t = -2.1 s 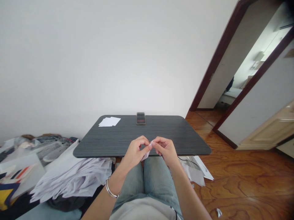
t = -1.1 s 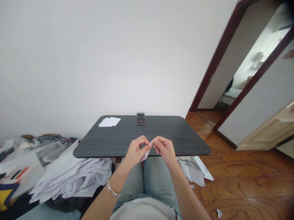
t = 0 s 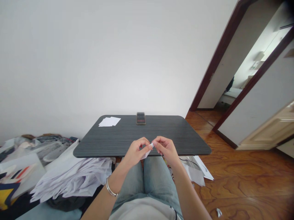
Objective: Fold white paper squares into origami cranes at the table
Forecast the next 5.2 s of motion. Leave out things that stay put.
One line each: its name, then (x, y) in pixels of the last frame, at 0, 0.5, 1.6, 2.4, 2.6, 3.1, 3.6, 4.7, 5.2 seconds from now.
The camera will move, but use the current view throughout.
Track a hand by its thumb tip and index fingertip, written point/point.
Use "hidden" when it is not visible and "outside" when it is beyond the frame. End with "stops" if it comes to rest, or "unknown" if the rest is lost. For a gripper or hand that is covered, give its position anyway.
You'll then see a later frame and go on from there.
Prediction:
white folded origami paper: (147, 151) (151, 146) (150, 143) (148, 140) (147, 139) (149, 139) (147, 139) (145, 137) (144, 138)
left hand: (152, 145)/(152, 151) (153, 144)/(151, 151) (154, 146)/(152, 143) (148, 141)/(149, 138) (147, 141)/(146, 136) (150, 142)/(146, 140) (149, 142)/(147, 145) (145, 140)/(144, 143) (148, 141)/(144, 140)

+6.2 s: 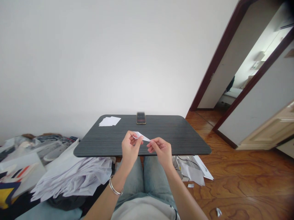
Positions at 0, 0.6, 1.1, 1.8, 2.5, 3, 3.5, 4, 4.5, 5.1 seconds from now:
white folded origami paper: (142, 136) (141, 136) (143, 135) (148, 140) (148, 139) (149, 139) (146, 142) (147, 142) stops
left hand: (143, 137)/(137, 138) (141, 136)/(138, 136) (133, 135)/(132, 131) (146, 140)/(146, 141) (143, 140)/(145, 141) (144, 142)/(147, 141) (147, 141)/(147, 144) (147, 141)/(148, 145) (143, 141)/(145, 145) (142, 140)/(142, 145)
right hand: (151, 141)/(149, 144) (152, 139)/(149, 141) (154, 137)/(152, 141) (153, 139)/(152, 143) (155, 138)/(154, 138) (154, 137)/(152, 139) (150, 140)/(151, 142) (152, 139)/(152, 142) (155, 137)/(154, 140) (159, 135)/(155, 138)

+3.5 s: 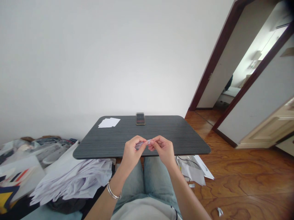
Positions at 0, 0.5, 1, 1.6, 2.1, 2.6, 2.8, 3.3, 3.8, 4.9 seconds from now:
white folded origami paper: (146, 143) (147, 142) (148, 142) (147, 141) (148, 143) (148, 142) (147, 142) (145, 137) stops
left hand: (147, 142)/(147, 145) (147, 141)/(148, 145) (143, 142)/(145, 146) (142, 141)/(142, 145) (147, 143)/(146, 142) (148, 142)/(145, 143) (147, 141)/(145, 141) (144, 138)/(142, 138) (144, 138)/(144, 137) (145, 140)/(144, 134)
right hand: (150, 141)/(151, 143) (152, 139)/(152, 143) (155, 137)/(154, 141) (159, 135)/(155, 139) (152, 137)/(152, 136) (153, 137)/(152, 135) (151, 137)/(150, 139) (147, 137)/(147, 138) (147, 137)/(147, 140) (146, 140)/(147, 138)

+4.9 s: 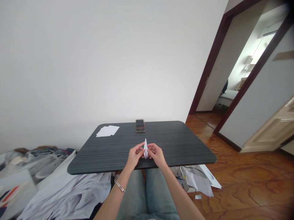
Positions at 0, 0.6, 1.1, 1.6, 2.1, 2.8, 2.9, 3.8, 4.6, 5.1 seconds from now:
left hand: (146, 150)/(145, 143) (146, 151)/(146, 149) (146, 151)/(145, 144) (145, 149)/(145, 147) (144, 148)/(142, 151) (146, 149)/(147, 153) (146, 150)/(146, 149) stops
right hand: (147, 150)/(148, 147) (147, 150)/(147, 150) (148, 150)/(146, 149) (149, 148)/(150, 146) (149, 148)/(151, 142) (148, 148)/(148, 148) stops

